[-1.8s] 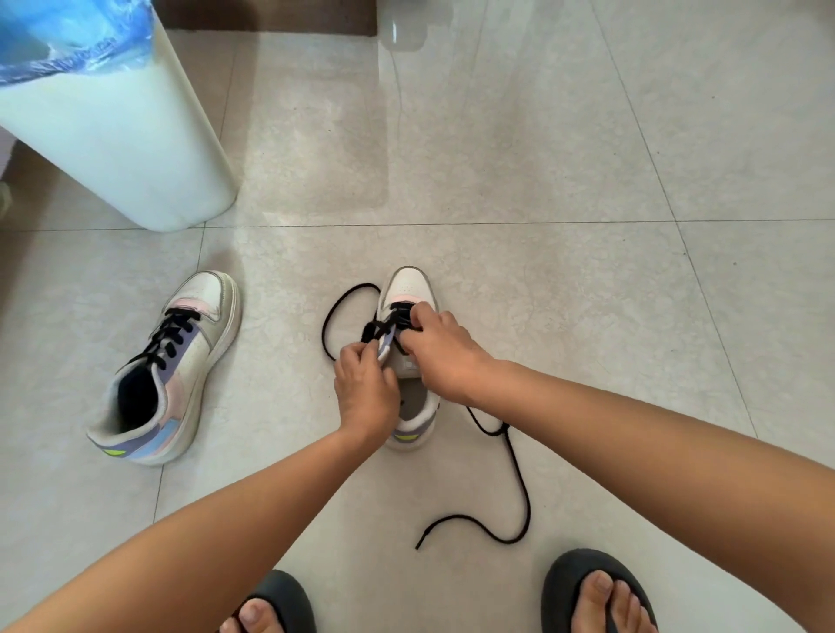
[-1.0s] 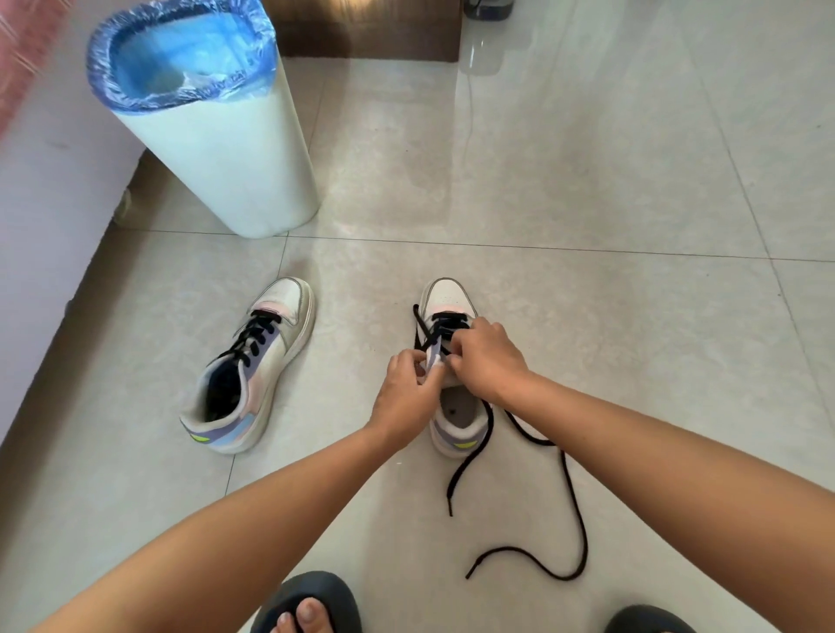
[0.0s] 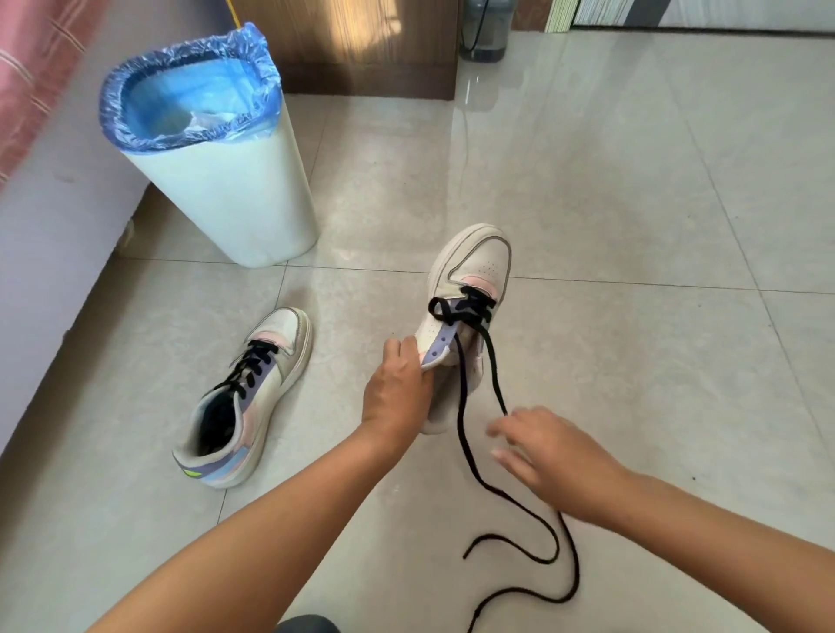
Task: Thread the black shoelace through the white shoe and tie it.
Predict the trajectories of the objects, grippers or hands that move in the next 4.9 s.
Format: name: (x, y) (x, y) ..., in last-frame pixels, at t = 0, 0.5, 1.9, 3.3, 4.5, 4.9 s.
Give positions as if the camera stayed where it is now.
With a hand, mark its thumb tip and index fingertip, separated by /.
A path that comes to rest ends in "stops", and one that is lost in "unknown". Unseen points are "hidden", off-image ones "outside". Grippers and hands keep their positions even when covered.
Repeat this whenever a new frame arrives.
white sneaker with purple trim: (459, 326) (466, 291) (506, 306) (454, 427) stops
black shoelace: (467, 316) (473, 283) (514, 286) (453, 388) (441, 390) (441, 385)
left hand: (414, 359)/(412, 345) (416, 331)/(411, 306) (449, 308)/(441, 329) (437, 383)/(432, 388) (420, 371)/(412, 379) (412, 363)/(414, 353)
right hand: (493, 443)/(485, 430) (464, 333)/(474, 340) (533, 266)/(526, 258) (451, 367)/(443, 357) (453, 405)/(462, 403) (443, 411)/(452, 410)

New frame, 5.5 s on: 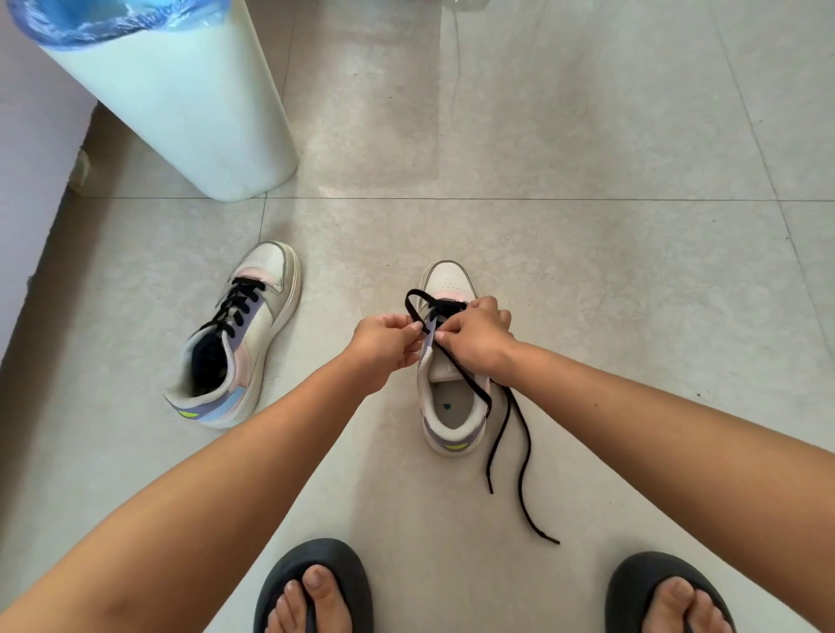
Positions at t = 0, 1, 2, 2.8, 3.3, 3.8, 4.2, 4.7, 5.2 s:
white sneaker with purple trim: (451, 359) (443, 355) (448, 356) (395, 348) stops
black shoelace: (438, 316) (440, 329) (456, 327) (406, 308) (402, 307) (412, 315) (414, 315) (411, 309) (408, 306)
left hand: (420, 326)/(422, 328) (423, 382)/(417, 380) (411, 371)/(406, 366) (357, 363)/(349, 372) (353, 360)/(346, 370) (380, 296)/(373, 289) (380, 324)/(397, 334) (385, 325)/(397, 327) (390, 321)/(401, 319)
right hand: (433, 327)/(433, 336) (473, 414)/(469, 393) (498, 328)/(505, 329) (763, 212)/(731, 214) outside (585, 299)/(581, 303) (457, 316)/(457, 317) (417, 316)/(423, 299) (413, 325)/(413, 306)

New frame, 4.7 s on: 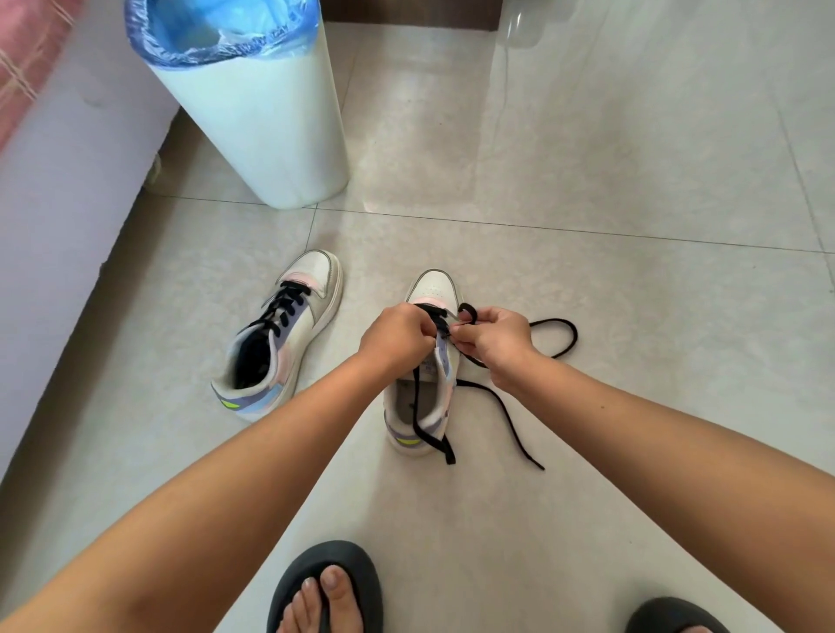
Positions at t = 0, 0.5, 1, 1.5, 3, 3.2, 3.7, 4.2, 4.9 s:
white sneaker with purple trim: (425, 362) (425, 363) (430, 361) (430, 363) (422, 364) (418, 363) (495, 333) (496, 341) (498, 353)
black shoelace: (446, 326) (444, 323) (445, 324) (447, 325) (446, 331) (441, 329) (499, 322) (518, 313) (524, 319)
left hand: (420, 339)/(431, 343) (425, 336)/(435, 335) (429, 336)/(436, 341) (428, 341)/(428, 341) (424, 334)/(425, 345) (425, 330)/(418, 340) (273, 474)/(292, 475) (473, 350)/(466, 344) (498, 331)/(491, 347)
right hand: (451, 334)/(460, 318) (447, 342)/(449, 323) (443, 339)/(454, 326) (455, 328)/(468, 323) (451, 383)/(476, 367) (428, 357)/(445, 356) (526, 322)/(533, 323) (506, 345)/(531, 349) (553, 318)/(552, 316)

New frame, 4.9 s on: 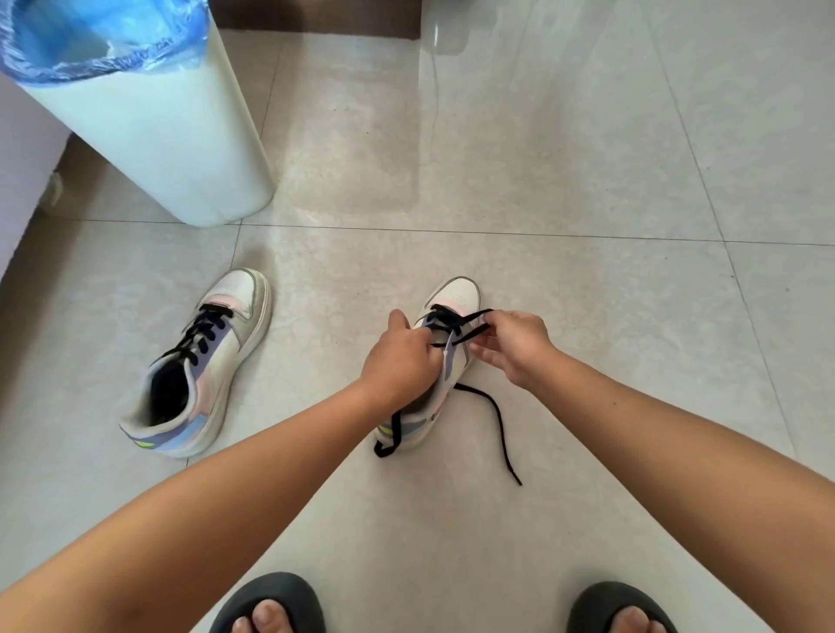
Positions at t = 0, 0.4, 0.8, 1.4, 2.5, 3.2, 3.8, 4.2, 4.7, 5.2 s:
white sneaker with purple trim: (434, 359) (425, 356) (422, 357) (440, 364) (454, 386) (453, 389) (469, 376) (469, 376) (478, 370) (458, 356)
black shoelace: (453, 325) (439, 320) (437, 320) (445, 334) (444, 365) (425, 358) (474, 331) (482, 364) (502, 347) (486, 343)
left hand: (427, 339)/(421, 355) (415, 334)/(414, 352) (419, 334)/(417, 352) (427, 378)/(420, 394) (367, 388)/(356, 405) (353, 364)/(356, 370) (290, 311)/(277, 343) (490, 326)/(479, 343) (468, 364)/(459, 339) (438, 345)/(432, 355)
right hand: (482, 321)/(480, 320) (468, 314)/(465, 321) (450, 346)/(468, 338) (463, 373)/(478, 378) (467, 379)/(466, 344) (392, 328)/(414, 367) (557, 318)/(563, 332) (469, 271)/(446, 321) (551, 363)/(535, 367) (533, 345)/(530, 355)

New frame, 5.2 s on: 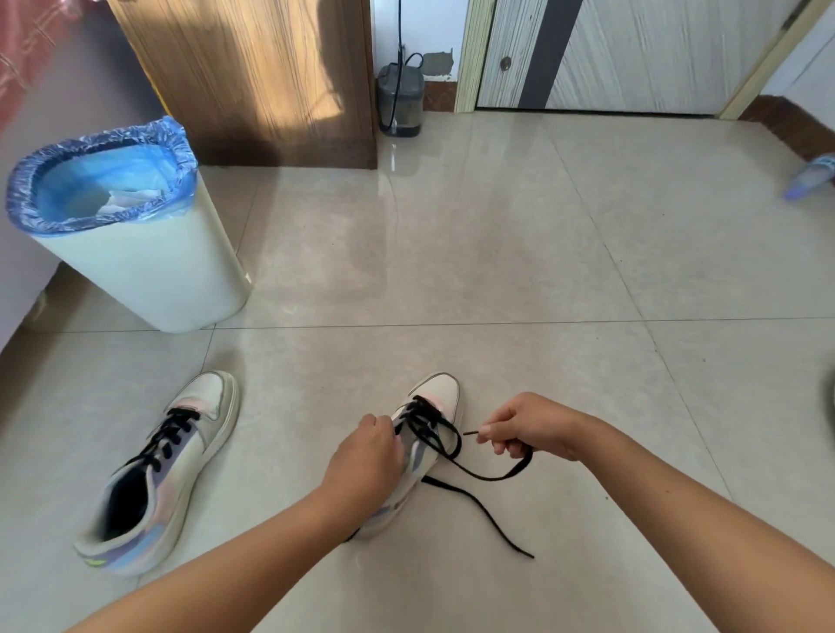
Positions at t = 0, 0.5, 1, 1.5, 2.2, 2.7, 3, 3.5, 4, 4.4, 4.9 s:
white sneaker with purple trim: (411, 446) (398, 445) (406, 438) (400, 424) (408, 402) (407, 392) (410, 400) (410, 414) (403, 423) (399, 433) (408, 439)
black shoelace: (437, 431) (419, 433) (434, 426) (429, 429) (420, 399) (420, 389) (423, 392) (419, 423) (414, 431) (410, 441) (423, 439)
left hand: (392, 437)/(388, 446) (395, 436)/(394, 432) (400, 442)/(396, 437) (402, 423)/(398, 406) (387, 391)/(394, 402) (387, 386)/(396, 393) (393, 391)/(401, 401) (395, 400)/(408, 410) (389, 407)/(398, 414) (386, 416)/(399, 424) (393, 392)/(399, 412)
right hand: (479, 430)/(477, 440) (410, 417)/(409, 423) (459, 394)/(456, 401) (537, 462)/(549, 470) (423, 415)/(429, 424) (425, 399)/(427, 408) (424, 406)/(428, 416) (418, 421)/(427, 422) (409, 432)/(413, 421) (397, 421)/(401, 426) (427, 354)/(424, 369)

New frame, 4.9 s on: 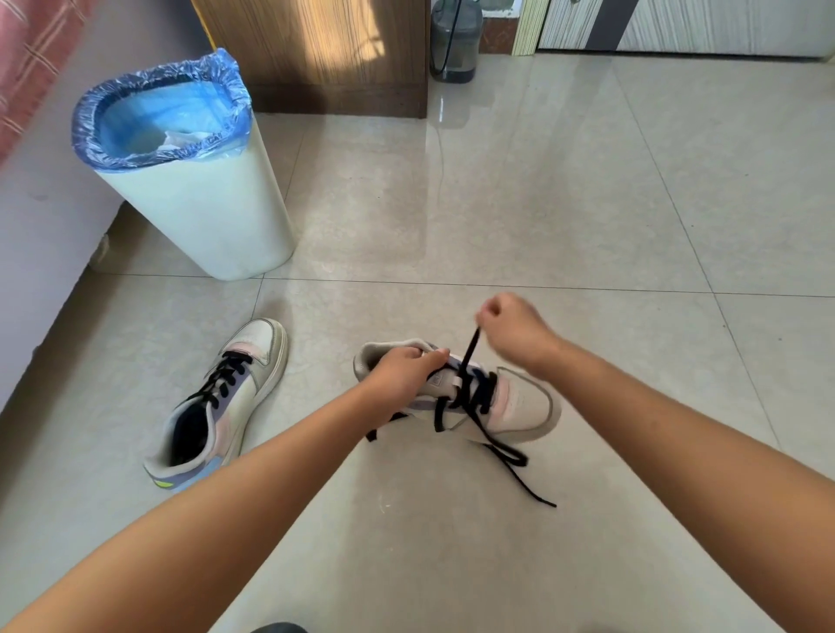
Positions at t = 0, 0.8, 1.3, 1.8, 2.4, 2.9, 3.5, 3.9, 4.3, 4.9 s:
white sneaker with purple trim: (459, 394) (448, 438) (429, 433) (435, 438) (437, 441) (436, 443) (451, 466) (383, 523) (327, 492) (340, 455)
black shoelace: (472, 395) (444, 416) (446, 402) (447, 408) (446, 427) (443, 425) (461, 427) (436, 450) (401, 433) (422, 424)
left hand: (445, 347)/(449, 367) (449, 369)/(430, 390) (435, 362)/(411, 385) (440, 362)/(412, 388) (430, 354)/(407, 399) (395, 334)/(408, 410) (412, 351)/(442, 439) (397, 391)/(372, 472) (338, 376)/(300, 441) (359, 337)/(336, 410)
right hand: (482, 310)/(477, 325) (439, 402)/(452, 391) (528, 352)/(549, 353) (501, 330)/(503, 321) (433, 406)/(454, 395) (429, 397)/(430, 391) (481, 346)/(469, 352) (597, 324)/(578, 326) (698, 340)/(678, 332) (686, 295)/(660, 318)

